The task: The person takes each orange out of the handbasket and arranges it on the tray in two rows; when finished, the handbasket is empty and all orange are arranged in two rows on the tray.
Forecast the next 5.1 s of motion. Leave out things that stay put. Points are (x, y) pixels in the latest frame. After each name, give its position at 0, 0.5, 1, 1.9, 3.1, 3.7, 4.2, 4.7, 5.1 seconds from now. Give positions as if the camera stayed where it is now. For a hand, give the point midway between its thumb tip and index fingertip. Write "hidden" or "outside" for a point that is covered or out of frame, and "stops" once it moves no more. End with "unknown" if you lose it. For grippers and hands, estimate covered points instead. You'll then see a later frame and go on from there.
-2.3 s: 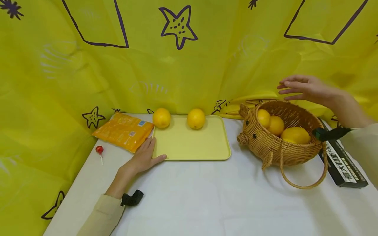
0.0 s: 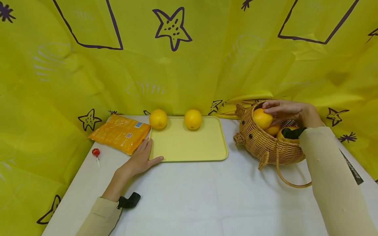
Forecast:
orange: (262, 118) (261, 118) (261, 117) (261, 117) (280, 92) (242, 75) (213, 95) (204, 102) (211, 110)
right hand: (268, 111) (265, 111) (265, 112) (263, 113) (289, 83) (251, 60) (216, 88) (208, 93) (213, 102)

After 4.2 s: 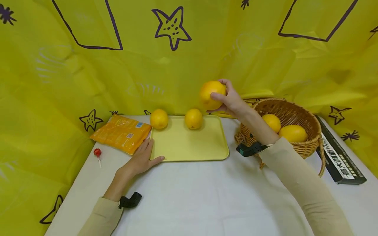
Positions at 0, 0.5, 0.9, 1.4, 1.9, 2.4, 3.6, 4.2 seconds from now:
orange: (213, 94) (204, 101) (211, 109) (204, 118) (193, 119) stops
orange: (194, 119) (194, 119) (194, 119) (186, 118) (176, 118) stops
right hand: (216, 88) (208, 92) (213, 101) (204, 112) (193, 113) (193, 111) (226, 144) (236, 141)

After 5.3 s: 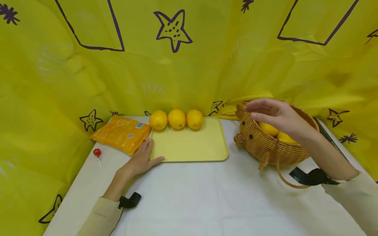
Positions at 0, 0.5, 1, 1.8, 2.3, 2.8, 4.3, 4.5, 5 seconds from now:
right hand: (252, 113) (271, 101) (275, 106) (268, 114) (268, 121) stops

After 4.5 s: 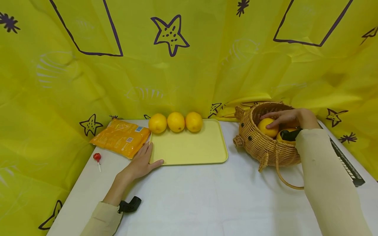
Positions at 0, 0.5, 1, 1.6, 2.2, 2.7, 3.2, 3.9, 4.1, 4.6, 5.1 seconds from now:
orange: (268, 128) (269, 128) (269, 128) (262, 120) (270, 107) (267, 101) (264, 93) (236, 87) (232, 88) (209, 95) (204, 95)
right hand: (268, 123) (268, 123) (268, 124) (263, 115) (276, 97) (274, 88) (269, 80) (247, 78) (244, 80) (214, 88) (212, 86)

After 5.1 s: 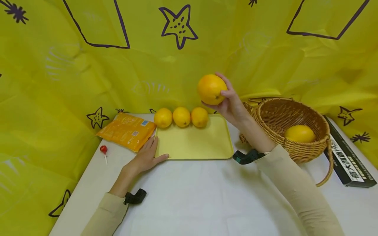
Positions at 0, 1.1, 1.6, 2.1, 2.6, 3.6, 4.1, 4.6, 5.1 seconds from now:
orange: (212, 90) (215, 105) (219, 107) (219, 111) (217, 113) (216, 116) stops
right hand: (220, 81) (218, 98) (221, 98) (220, 105) (217, 106) (216, 109) (215, 108) (220, 112) (258, 131)

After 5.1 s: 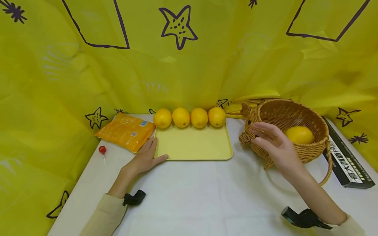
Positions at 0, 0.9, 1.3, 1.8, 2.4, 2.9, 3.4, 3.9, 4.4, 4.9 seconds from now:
right hand: (258, 132) (288, 126) (297, 126) (300, 109) (296, 104) (278, 104) (272, 109) (267, 114) (263, 120) (261, 125)

